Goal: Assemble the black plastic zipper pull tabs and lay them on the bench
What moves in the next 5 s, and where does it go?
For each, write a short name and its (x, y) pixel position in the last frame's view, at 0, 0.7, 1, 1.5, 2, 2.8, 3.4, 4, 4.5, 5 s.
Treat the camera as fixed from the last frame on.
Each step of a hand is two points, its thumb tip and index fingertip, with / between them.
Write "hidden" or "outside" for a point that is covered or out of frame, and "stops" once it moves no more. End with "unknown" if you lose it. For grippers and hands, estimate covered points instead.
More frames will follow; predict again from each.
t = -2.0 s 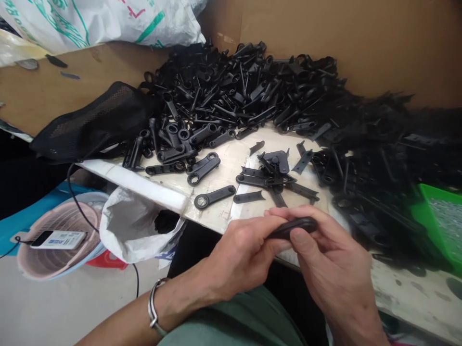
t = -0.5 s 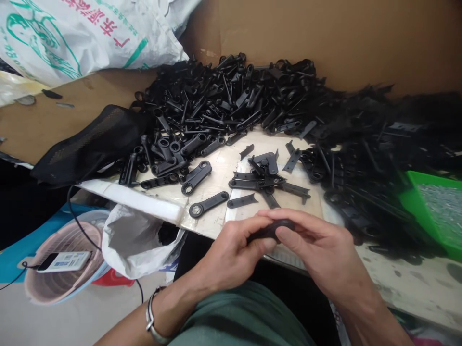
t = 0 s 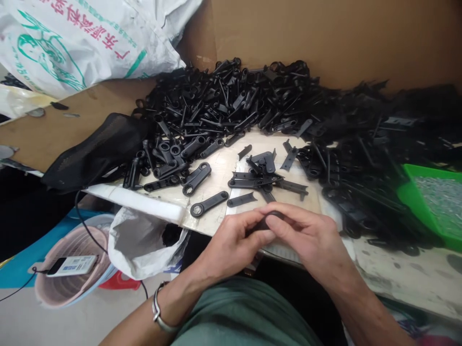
black ring-ended pull tab: (264, 221) (274, 222) (289, 228) (285, 227) (273, 220) (284, 222) (296, 218) (297, 215) (266, 219) (217, 199)
left hand: (278, 233)/(278, 237) (268, 225)/(268, 198) (277, 235)/(285, 226) (282, 234)/(284, 222) (282, 219)/(273, 204) (286, 235)/(293, 230) (285, 224)/(302, 212) (283, 220)/(295, 217) (245, 231)/(261, 214) (215, 206)/(222, 192)
right hand: (266, 214)/(258, 210) (279, 229)/(272, 224) (280, 230)/(278, 224) (281, 227)/(281, 226) (276, 224)/(272, 222) (278, 219)/(272, 206) (285, 213)/(293, 205) (283, 209)/(285, 210) (294, 211)/(287, 208) (280, 205)/(271, 197)

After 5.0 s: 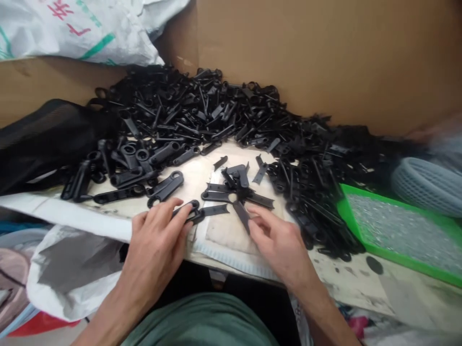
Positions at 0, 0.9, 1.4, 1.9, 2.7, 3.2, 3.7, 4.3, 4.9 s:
black ring-ended pull tab: (189, 214) (180, 225) stops
black notched cover strip: (242, 215) (334, 265) (272, 215) (273, 218) (274, 217) (268, 212) (263, 216) (271, 227) (274, 226)
black ring-ended pull tab: hidden (294, 204) (262, 226) (267, 223) (268, 222) (263, 218) (262, 218) (268, 226) (271, 226)
left hand: (187, 224)/(195, 208) (310, 200)/(303, 196) (267, 208)/(269, 204) (268, 211)/(271, 203) (274, 218)/(272, 203) (267, 215)/(266, 204) (270, 223)/(267, 210) (276, 238)/(282, 225) (274, 240)/(278, 232)
right hand: (253, 221)/(244, 212) (335, 275)/(331, 263) (275, 228)/(278, 212) (273, 226)/(276, 209) (275, 225)/(283, 204) (269, 224)/(273, 203) (266, 229)/(272, 207) (285, 216)/(281, 204) (276, 225)/(278, 210)

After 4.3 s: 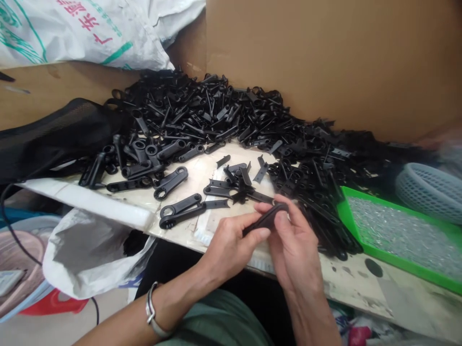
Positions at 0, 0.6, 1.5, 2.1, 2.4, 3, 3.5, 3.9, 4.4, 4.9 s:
black ring-ended pull tab: (264, 221) (266, 221) (205, 210) (191, 217) stops
black notched cover strip: (217, 204) (217, 204) (221, 201) (366, 254) (311, 230) (248, 223) (271, 217) (246, 217) (240, 211) (262, 217)
black ring-ended pull tab: hidden hidden hidden (306, 229) (270, 214) (236, 223) (241, 223) (242, 226) (237, 221) (259, 222)
left hand: (269, 229)/(277, 218) (267, 231)/(273, 225) (197, 215)/(204, 201) (313, 237)/(291, 246) (257, 211)/(254, 222) (240, 199)/(243, 196) (230, 199)/(236, 193) (234, 201)/(243, 196) (242, 217)/(243, 196) (261, 236)/(248, 214)
right hand: (278, 208)/(277, 199) (270, 217)/(274, 204) (233, 200)/(234, 201) (359, 262)/(360, 254) (315, 239)/(316, 230) (249, 230)/(245, 232) (270, 219)/(271, 210) (252, 219)/(245, 212) (249, 222)/(248, 213) (262, 209)/(258, 196)

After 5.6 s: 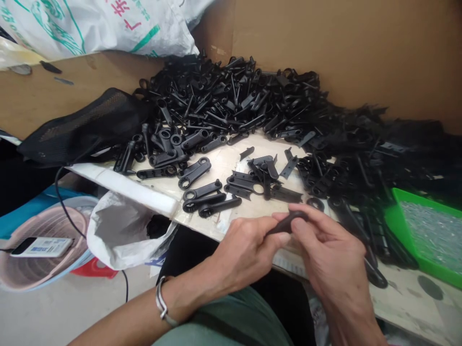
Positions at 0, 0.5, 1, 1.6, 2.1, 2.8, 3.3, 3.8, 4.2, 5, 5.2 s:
black ring-ended pull tab: (286, 225) (234, 217) (228, 208) (231, 205) (221, 211) stops
black notched cover strip: hidden hidden hidden hidden (387, 295) (403, 278) (323, 216) (314, 215) (324, 221) (310, 229) (308, 228)
black ring-ended pull tab: hidden (320, 221) (320, 221) (320, 221) (324, 232) (315, 226) (308, 221) (305, 218) (315, 223) (301, 230) (299, 229)
left hand: (286, 237)/(284, 248) (223, 221)/(232, 216) (219, 211)/(231, 202) (228, 204)/(232, 203) (325, 228)/(321, 229) (339, 210)/(326, 214) (323, 209)/(330, 227) (331, 241)/(338, 209) (311, 236)/(336, 223) (324, 246)/(330, 234) (314, 243)/(327, 238)
right hand: (288, 217)/(286, 207) (257, 201)/(251, 198) (258, 201)/(252, 205) (271, 213)/(256, 208) (398, 304)/(383, 289) (407, 280)/(396, 262) (327, 218)/(331, 206) (318, 217)/(309, 206) (328, 219)/(322, 193) (314, 229)/(306, 213) (311, 230)/(300, 212)

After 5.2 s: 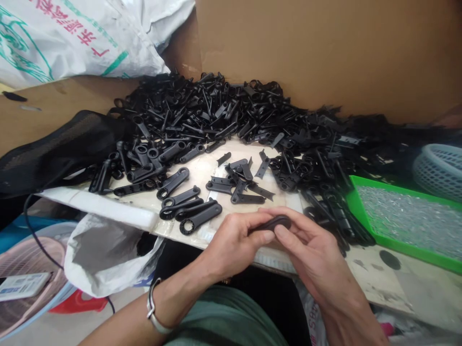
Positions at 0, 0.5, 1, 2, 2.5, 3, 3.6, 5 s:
black notched cover strip: (274, 223) (277, 228) (276, 229) (249, 206) (277, 230) (288, 236) hidden hidden
black ring-ended pull tab: (271, 225) (274, 230) (273, 230) (249, 213) (277, 232) (288, 237) (266, 221) (218, 224)
left hand: (279, 236)/(291, 229) (276, 238)/(291, 235) (277, 238)/(289, 234) (256, 204)/(261, 198) (262, 229)/(268, 222) (270, 241)/(274, 243) (261, 221)/(258, 247) (311, 210)/(311, 209)
right hand: (275, 225)/(268, 210) (273, 226)/(270, 216) (272, 228)/(271, 216) (255, 220)/(261, 206) (277, 232)/(273, 228) (276, 238)/(281, 237) (286, 219)/(287, 200) (407, 255)/(390, 248)

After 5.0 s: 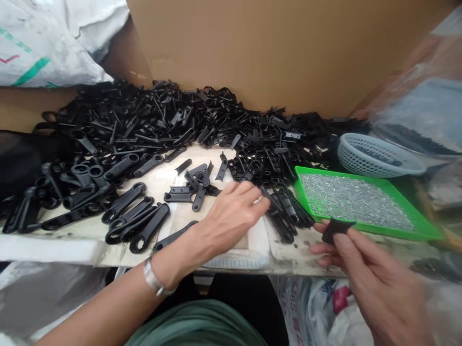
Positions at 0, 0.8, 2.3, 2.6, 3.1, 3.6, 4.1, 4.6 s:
black notched cover strip: (336, 231) (262, 229) (213, 233) (213, 233) (221, 234) hidden hidden hidden
black ring-ended pull tab: (269, 204) (209, 225) (199, 257) (202, 252) (213, 240) (183, 230) (175, 227) (167, 223)
black notched cover strip: (222, 196) (222, 196) (222, 196) (222, 196) (222, 196) (220, 195) (235, 202) (343, 233)
left hand: (258, 207)/(260, 206) (219, 208)/(218, 198) (204, 249)/(222, 260) (208, 243)/(220, 255) (213, 257)/(225, 253) (169, 255)/(193, 224) (189, 224)/(202, 211) (279, 222)/(280, 224)
right hand: (331, 232)/(325, 227) (267, 237)/(267, 220) (206, 235)/(227, 240) (209, 231)/(231, 238) (212, 235)/(215, 220) (223, 203)/(219, 196) (246, 205)/(236, 198) (341, 231)/(330, 221)

